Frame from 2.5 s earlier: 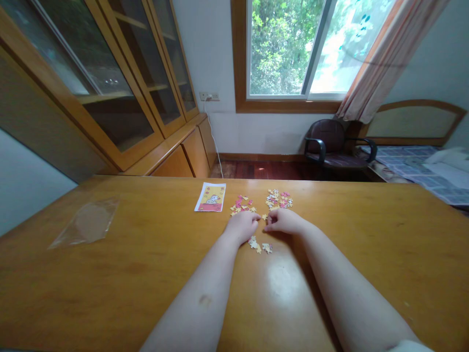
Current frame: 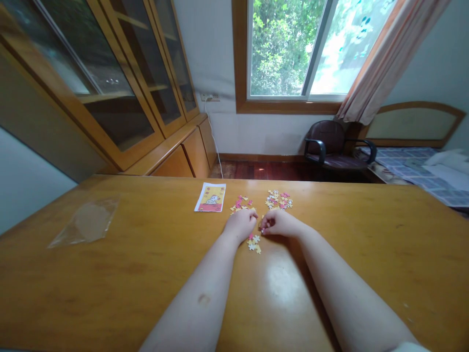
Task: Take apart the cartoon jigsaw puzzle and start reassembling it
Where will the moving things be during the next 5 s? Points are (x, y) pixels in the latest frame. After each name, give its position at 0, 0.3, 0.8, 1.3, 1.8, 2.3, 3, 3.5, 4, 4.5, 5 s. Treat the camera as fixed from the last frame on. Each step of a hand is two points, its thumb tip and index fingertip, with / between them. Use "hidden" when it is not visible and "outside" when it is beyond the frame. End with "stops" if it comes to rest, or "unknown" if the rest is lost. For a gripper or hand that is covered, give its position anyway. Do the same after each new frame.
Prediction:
pink puzzle piece: (251, 238) (251, 238) (251, 238) (251, 238) (251, 238) (251, 238) (251, 238) (249, 237) (267, 217) (268, 214) (252, 215)
left hand: (252, 218)/(258, 219) (252, 218)/(258, 218) (252, 216)/(258, 215) (256, 224)/(263, 227) (257, 224)/(263, 226) (254, 222)/(258, 225) (250, 218)/(256, 215) (242, 209)/(248, 204) (239, 215)/(247, 214) stops
right hand: (264, 234)/(261, 230) (259, 242)/(257, 237) (265, 219)/(262, 219) (266, 235)/(264, 232) (268, 233)/(267, 229) (268, 229)/(267, 226) (274, 214)/(275, 215) (254, 236)/(248, 239) (273, 218)/(267, 220) (275, 215)/(269, 217) (258, 225)/(251, 218)

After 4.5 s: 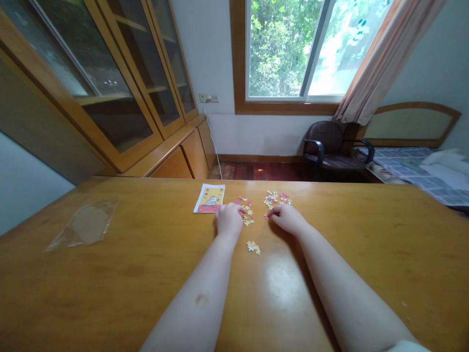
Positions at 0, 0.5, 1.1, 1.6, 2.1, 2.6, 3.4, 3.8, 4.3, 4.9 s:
pink puzzle piece: (267, 215) (251, 216) (252, 215) (252, 215) (252, 215) (252, 215) (252, 215) hidden hidden hidden
yellow puzzle piece: hidden hidden (251, 247) (251, 245) (251, 242) (248, 235) stops
right hand: (274, 216)/(268, 217) (257, 226)/(250, 219) (256, 233)/(248, 226) (256, 245)/(250, 242) (254, 239)/(252, 239) (258, 236)/(256, 237) (261, 224)/(263, 226) (260, 223)/(258, 223) (254, 232)/(252, 233) (260, 258)/(255, 247)

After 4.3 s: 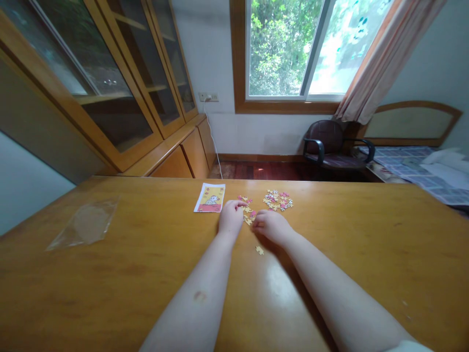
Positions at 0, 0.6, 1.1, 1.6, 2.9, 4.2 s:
yellow puzzle piece: (259, 250) (258, 249) (256, 239) (257, 224) stops
right hand: (254, 231)/(253, 232) (260, 257)/(255, 246) (260, 246)/(257, 240) (272, 206)/(272, 202) (276, 201)/(275, 203) (274, 210)/(274, 212)

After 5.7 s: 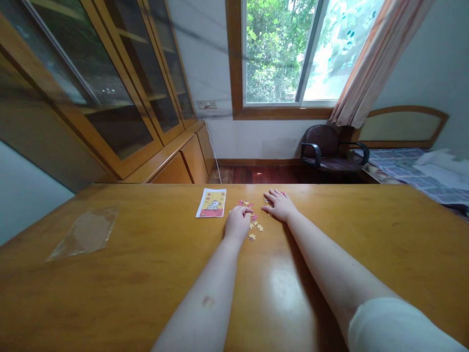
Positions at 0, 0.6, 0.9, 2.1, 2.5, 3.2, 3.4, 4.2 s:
bunch of yellow and pink puzzle pieces: (254, 219) (254, 219) (246, 212) (270, 251) (268, 246) stops
bunch of white, pink and yellow puzzle pieces: (275, 200) (272, 201) (274, 200) (274, 200) (274, 200) (273, 199) (268, 199) (265, 202)
left hand: (245, 214)/(252, 213) (241, 212)/(246, 207) (240, 210)/(236, 201) (271, 239)/(271, 226) (263, 228)/(264, 219) (243, 215)/(249, 214) (244, 214)/(249, 214) (247, 217)/(252, 216)
right hand: (262, 207)/(264, 193) (263, 211)/(266, 192) (246, 223)/(247, 201) (262, 259)/(258, 232) (266, 248)/(263, 230) (265, 208)/(273, 188) (260, 208)/(262, 191) (279, 218)/(277, 212)

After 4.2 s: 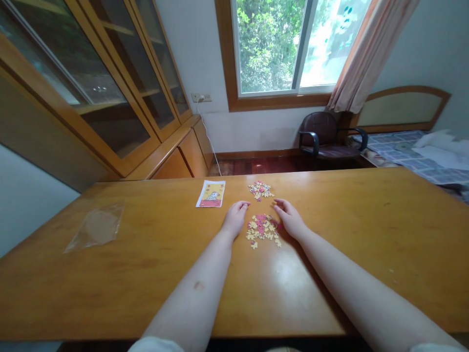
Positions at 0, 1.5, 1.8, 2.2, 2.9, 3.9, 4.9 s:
left hand: (245, 205)/(249, 204) (246, 209)/(252, 208) (248, 211)/(253, 210) (247, 217)/(251, 212) (251, 224)/(251, 222) (250, 223)/(247, 222) (247, 225)/(248, 222)
right hand: (274, 204)/(272, 199) (274, 206)/(272, 205) (274, 206)/(271, 206) (274, 207)/(271, 207) (273, 208)/(271, 208) (273, 208)/(271, 208) (280, 223)/(277, 224)

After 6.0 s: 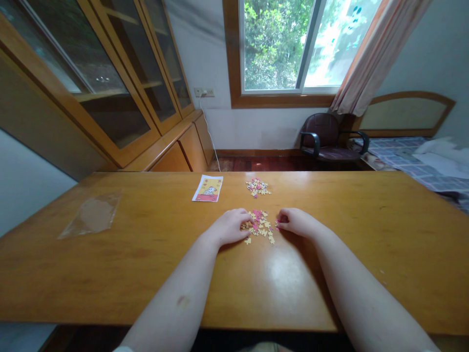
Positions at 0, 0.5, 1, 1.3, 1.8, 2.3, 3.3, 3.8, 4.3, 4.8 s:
pink puzzle piece: (277, 225) (275, 257) stops
left hand: (249, 231)/(254, 227) (247, 229)/(252, 224) (249, 230)/(257, 233) (252, 229)/(258, 216) (256, 230)/(259, 220) (254, 228)/(259, 224) (239, 225)/(246, 232) (242, 222)/(244, 216) (248, 222)/(248, 210) (250, 225)/(251, 210)
right hand: (280, 227)/(280, 224) (276, 254)/(276, 250) (272, 233)/(269, 236) (266, 235)/(258, 227) (269, 223)/(266, 219) (266, 225)/(262, 220) (264, 228)/(262, 229) (281, 230)/(276, 211) (270, 228)/(268, 206) (263, 224)/(260, 206)

